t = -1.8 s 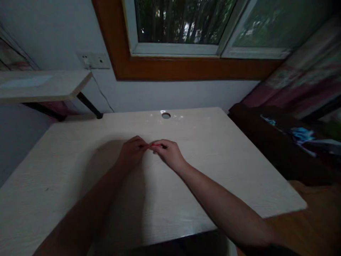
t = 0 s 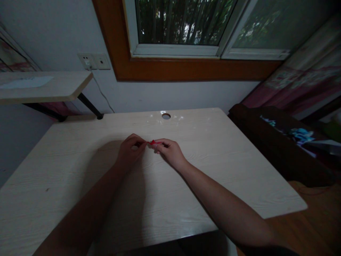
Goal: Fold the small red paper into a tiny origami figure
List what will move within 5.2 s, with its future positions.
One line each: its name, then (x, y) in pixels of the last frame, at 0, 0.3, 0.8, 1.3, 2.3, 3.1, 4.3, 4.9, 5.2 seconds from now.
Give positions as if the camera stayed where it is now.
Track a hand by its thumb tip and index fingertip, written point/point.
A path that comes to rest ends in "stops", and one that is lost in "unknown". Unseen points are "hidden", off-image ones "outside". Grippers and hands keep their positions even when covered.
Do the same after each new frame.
left hand: (146, 144)/(145, 145) (146, 143)/(146, 143) (150, 145)/(149, 146) (150, 147)/(150, 147) (151, 150)/(151, 151) (146, 141)/(146, 141) (150, 146)/(150, 144) stops

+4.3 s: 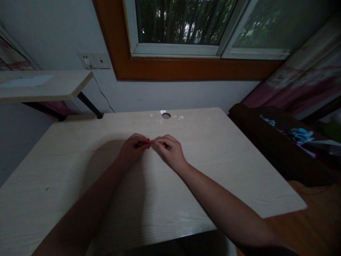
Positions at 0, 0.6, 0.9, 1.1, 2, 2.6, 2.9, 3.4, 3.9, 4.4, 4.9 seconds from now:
left hand: (150, 146)/(150, 143) (150, 147)/(149, 145) (150, 146)/(148, 144) (151, 148)/(151, 143) (151, 147)/(151, 142) (150, 145)/(149, 143) (138, 135)/(143, 134) (136, 134)/(138, 134) (140, 138)/(140, 136) (148, 142)/(145, 136) (149, 146)/(145, 135)
right hand: (156, 143)/(154, 143) (153, 146)/(152, 146) (154, 146)/(153, 146) (155, 146)/(154, 146) (156, 144)/(155, 144) (157, 144)/(156, 144) (158, 143)/(157, 143) (160, 142)/(160, 145) (160, 142)/(160, 146) (157, 144)/(158, 146) (157, 144)/(157, 145)

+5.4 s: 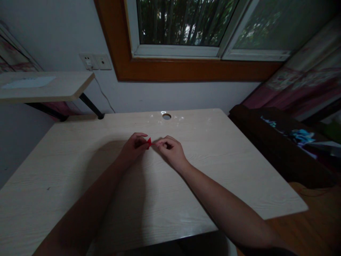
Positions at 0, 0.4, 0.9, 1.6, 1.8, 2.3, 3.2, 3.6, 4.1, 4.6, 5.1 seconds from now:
left hand: (149, 146)/(147, 137) (151, 147)/(147, 139) (151, 148)/(150, 145) (150, 147)/(150, 144) (150, 147)/(150, 145) (149, 146)/(149, 146) (148, 144)/(148, 144) (148, 144)/(148, 144) (150, 145)/(149, 145) (151, 146)/(149, 140) (150, 146)/(149, 145)

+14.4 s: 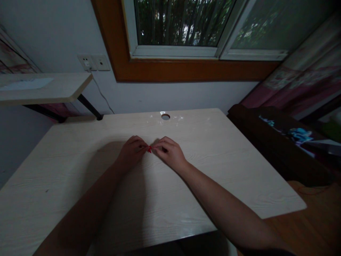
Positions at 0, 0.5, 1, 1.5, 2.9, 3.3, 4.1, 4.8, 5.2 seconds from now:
left hand: (148, 147)/(148, 148) (148, 148)/(148, 148) (147, 147)/(147, 147) (146, 146)/(147, 145) (148, 148)/(147, 145) (148, 147)/(144, 144) (148, 148)/(143, 142) (148, 148)/(144, 139) (148, 147)/(144, 138)

